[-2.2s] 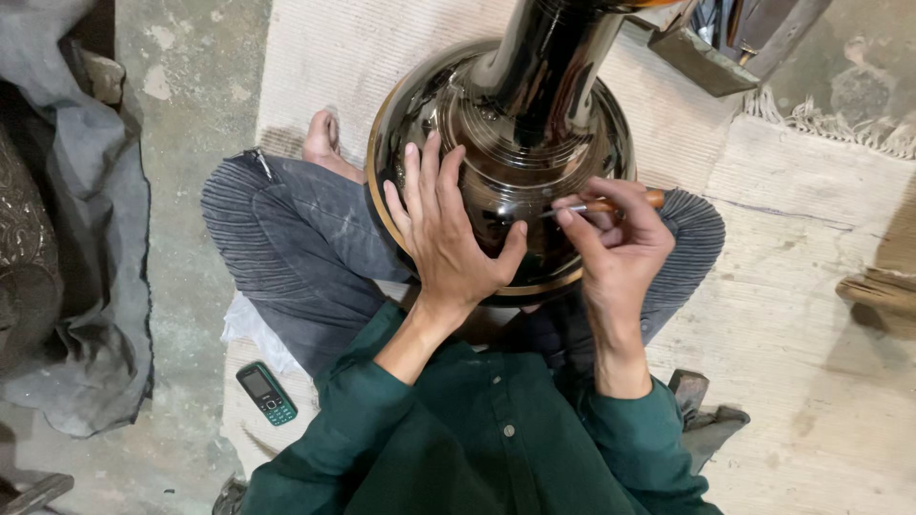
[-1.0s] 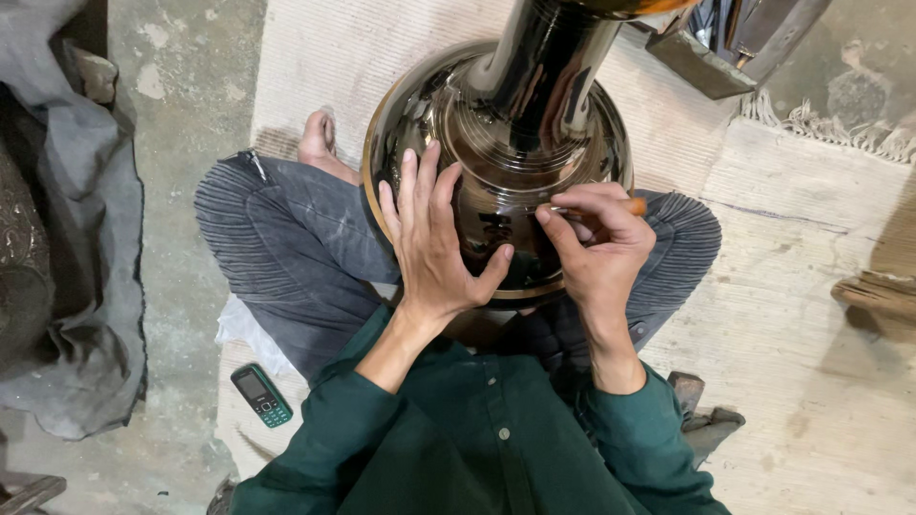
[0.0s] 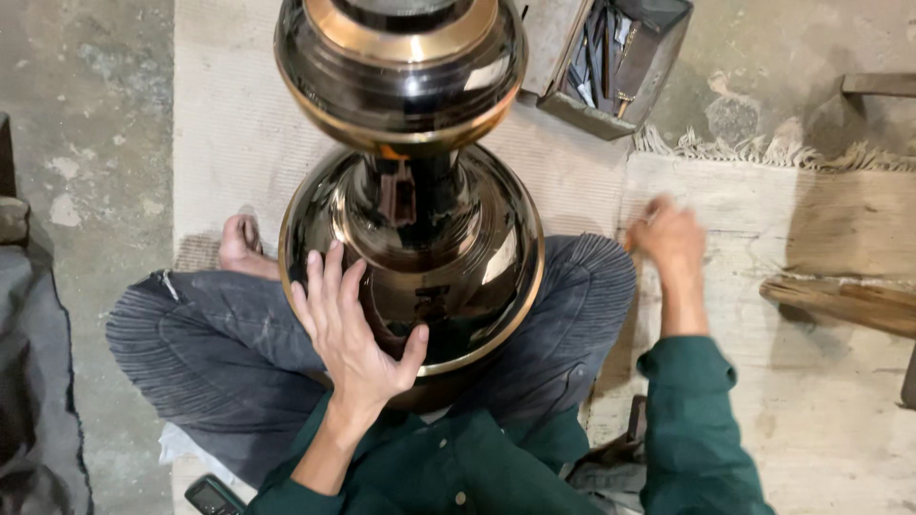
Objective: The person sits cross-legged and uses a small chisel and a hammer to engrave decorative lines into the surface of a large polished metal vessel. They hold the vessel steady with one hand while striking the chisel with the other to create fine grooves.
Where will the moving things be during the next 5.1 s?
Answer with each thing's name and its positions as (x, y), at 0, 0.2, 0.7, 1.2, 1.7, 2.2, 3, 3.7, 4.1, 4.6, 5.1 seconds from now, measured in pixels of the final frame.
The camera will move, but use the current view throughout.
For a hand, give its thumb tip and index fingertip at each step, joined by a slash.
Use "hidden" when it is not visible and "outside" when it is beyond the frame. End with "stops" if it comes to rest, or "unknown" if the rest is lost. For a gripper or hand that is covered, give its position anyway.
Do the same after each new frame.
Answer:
large polished dark metal vessel with gold bands: (409, 193) (414, 195) (418, 195) (406, 201) (403, 200) (401, 199) (403, 199) (391, 205) (386, 203) (391, 205) (394, 205)
dark metal dividers: hidden hidden (646, 67) (606, 263) (529, 280) (523, 275) (523, 273) (488, 280) (474, 282) stops
left hand: (424, 319)/(356, 258) (427, 320)/(361, 260) (428, 317)/(358, 258) (434, 321)/(387, 282) (475, 330)/(459, 282) (475, 327)/(461, 283) (476, 326)/(465, 285) (390, 334)/(359, 312) (379, 324)/(337, 293) stops
right hand: (641, 217)/(652, 211) (618, 95)/(644, 85) (635, 58)/(645, 48) (614, 274)/(613, 238) (542, 307)/(531, 263) (542, 301)/(528, 263) (543, 299)/(529, 263) (554, 289)/(497, 263) (524, 305)/(478, 270) (532, 320)/(485, 283) (531, 322)/(480, 283)

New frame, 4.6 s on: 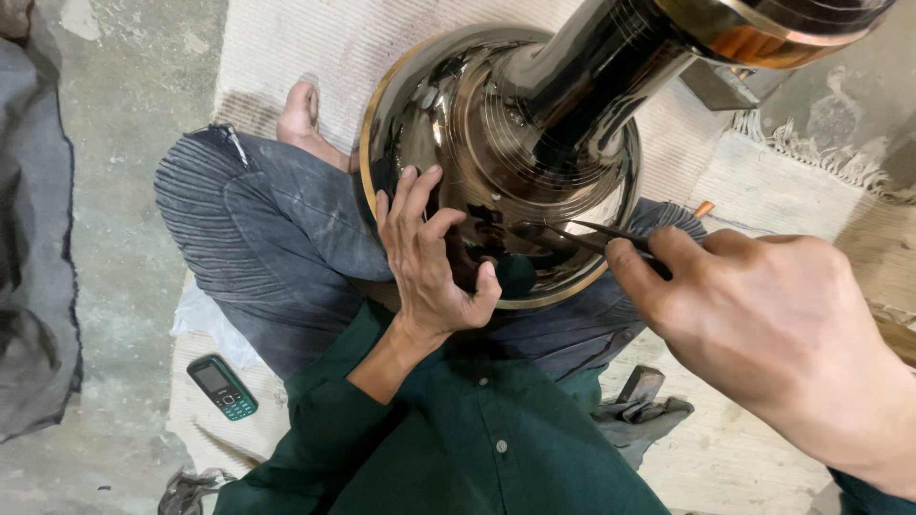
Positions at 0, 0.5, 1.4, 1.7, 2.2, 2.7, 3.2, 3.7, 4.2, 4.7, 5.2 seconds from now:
dark metal dividers: (625, 245) (630, 247) (703, 253) (710, 249) (717, 269) (682, 261) (678, 259) (677, 259) (623, 250) stops
left hand: (488, 259)/(457, 209) (490, 258)/(458, 209) (508, 251)/(481, 225) (581, 293)/(575, 260) (581, 283)/(588, 246) (579, 285)/(593, 244) (577, 282)/(593, 242) (576, 283)/(592, 239) (555, 289)/(552, 257) (529, 283)/(530, 264) (529, 279)/(529, 262)
right hand: (687, 298)/(636, 244) (690, 300)/(636, 243) (711, 274)/(714, 230) (715, 268)/(724, 225) (713, 307)/(731, 250) (706, 272)/(703, 248) (696, 290)/(708, 260) (695, 285)/(707, 263) (706, 299)/(641, 242) (687, 302)/(632, 239) (669, 305)/(619, 236)

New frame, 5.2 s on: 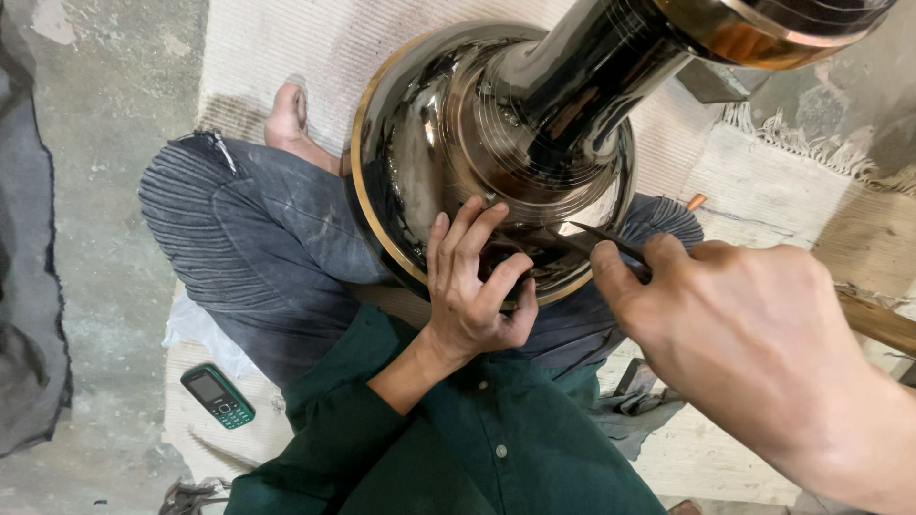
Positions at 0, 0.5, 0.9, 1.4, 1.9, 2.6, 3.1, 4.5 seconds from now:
dark metal dividers: (621, 250) (618, 250) (618, 250) (648, 254) (692, 319) (584, 131) (576, 125) (624, 150)
left hand: (526, 278)/(526, 261) (525, 278)/(525, 261) (524, 279)/(526, 261) (529, 263)/(509, 253) (539, 246)/(560, 223) (538, 199)/(556, 160) (535, 196)/(549, 163) (544, 207)/(567, 169)
right hand: (668, 301)/(617, 234) (660, 300)/(625, 248) (660, 299)/(630, 252) (699, 282)/(664, 226) (680, 435)/(663, 282) (570, 192)/(581, 141) (557, 184)/(569, 138) (582, 198)/(599, 171)

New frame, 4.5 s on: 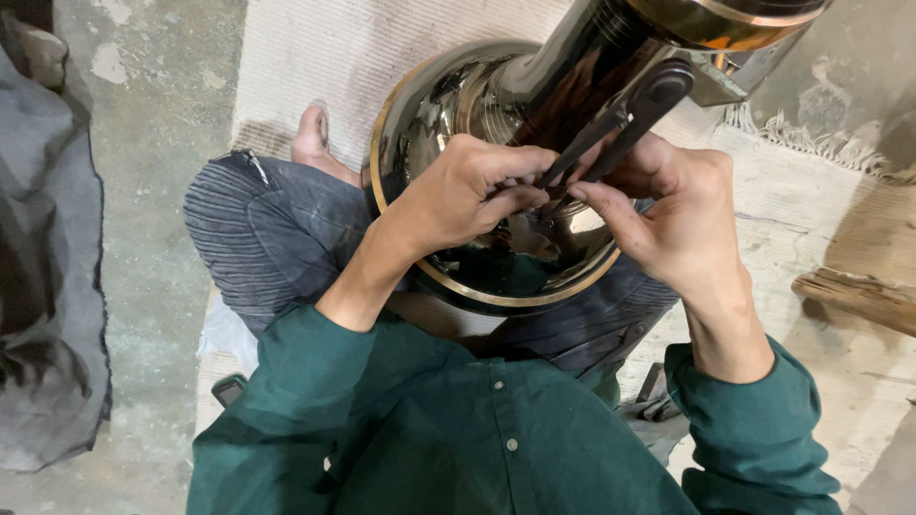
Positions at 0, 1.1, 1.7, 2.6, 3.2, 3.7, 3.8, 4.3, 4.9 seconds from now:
large polished dark metal vessel with gold bands: (541, 117) (541, 117) (541, 117) (559, 146) (563, 149) (556, 156) (557, 158) (571, 164) (570, 156)
dark metal dividers: (613, 134) (628, 146) (619, 148) (680, 316) stops
left hand: (544, 196)/(563, 158) (550, 204)/(582, 165) (548, 202)/(571, 168) (555, 257)/(501, 170) stops
right hand: (579, 182)/(592, 156) (582, 186)/(592, 164) (584, 182)/(587, 161) (676, 320)/(675, 315) (623, 332)/(639, 356) (646, 355)/(646, 350) (674, 346)/(668, 346) (615, 344)/(621, 349) (697, 253)/(701, 255)

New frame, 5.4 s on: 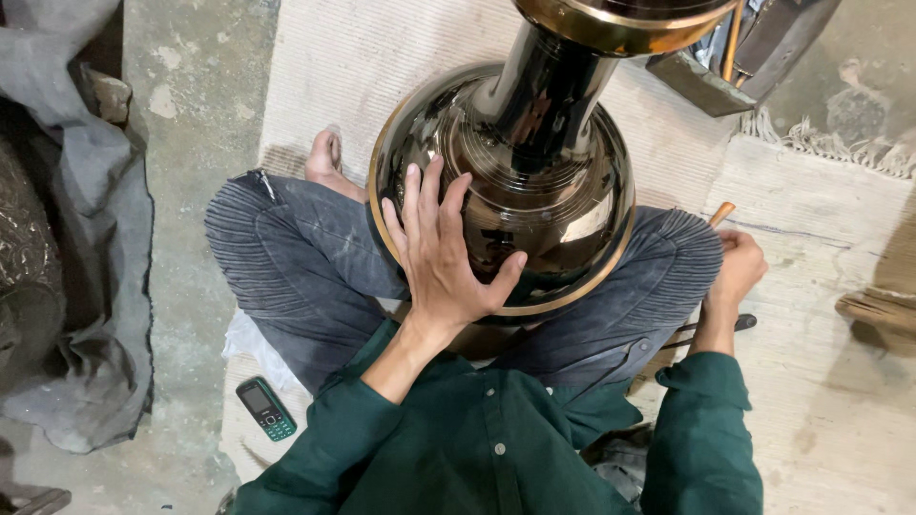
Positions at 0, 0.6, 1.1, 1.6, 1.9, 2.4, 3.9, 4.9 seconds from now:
orange-handled engraving chisel: (716, 222) (764, 228) (591, 225) (584, 220) (585, 222) (582, 224) (583, 243) (584, 273)
left hand: (522, 252)/(459, 172) (510, 254)/(452, 176) (404, 239)/(365, 182) (413, 239)/(374, 183) stops
right hand: (716, 236)/(722, 237) (791, 228)/(828, 208) (546, 226)/(565, 196) (542, 221)/(555, 211) (542, 222)/(552, 219) (542, 221)/(551, 222) (540, 219)/(549, 226) (539, 234)/(548, 242)

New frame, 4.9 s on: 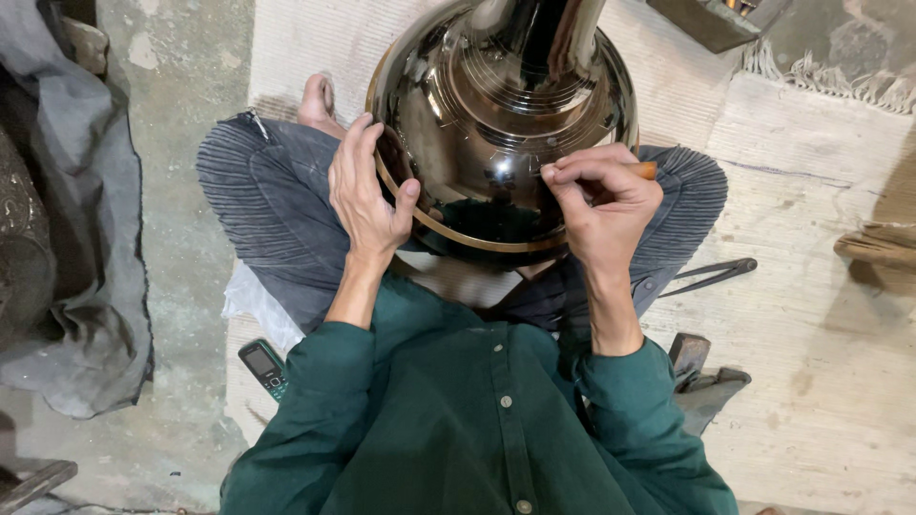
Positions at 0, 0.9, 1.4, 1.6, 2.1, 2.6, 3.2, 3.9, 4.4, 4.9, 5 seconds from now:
orange-handled engraving chisel: (607, 172) (605, 186) (602, 194) (597, 200) (597, 208) (590, 220) (589, 225) (584, 230) (581, 234) stops
right hand: (548, 168)/(559, 175) (546, 180)/(557, 191) (545, 184)/(554, 198) (544, 193)/(551, 203) (541, 196)/(551, 212) (540, 208)/(546, 224) (537, 212)/(547, 230) (538, 220)/(541, 236) (539, 225)/(536, 242) stops

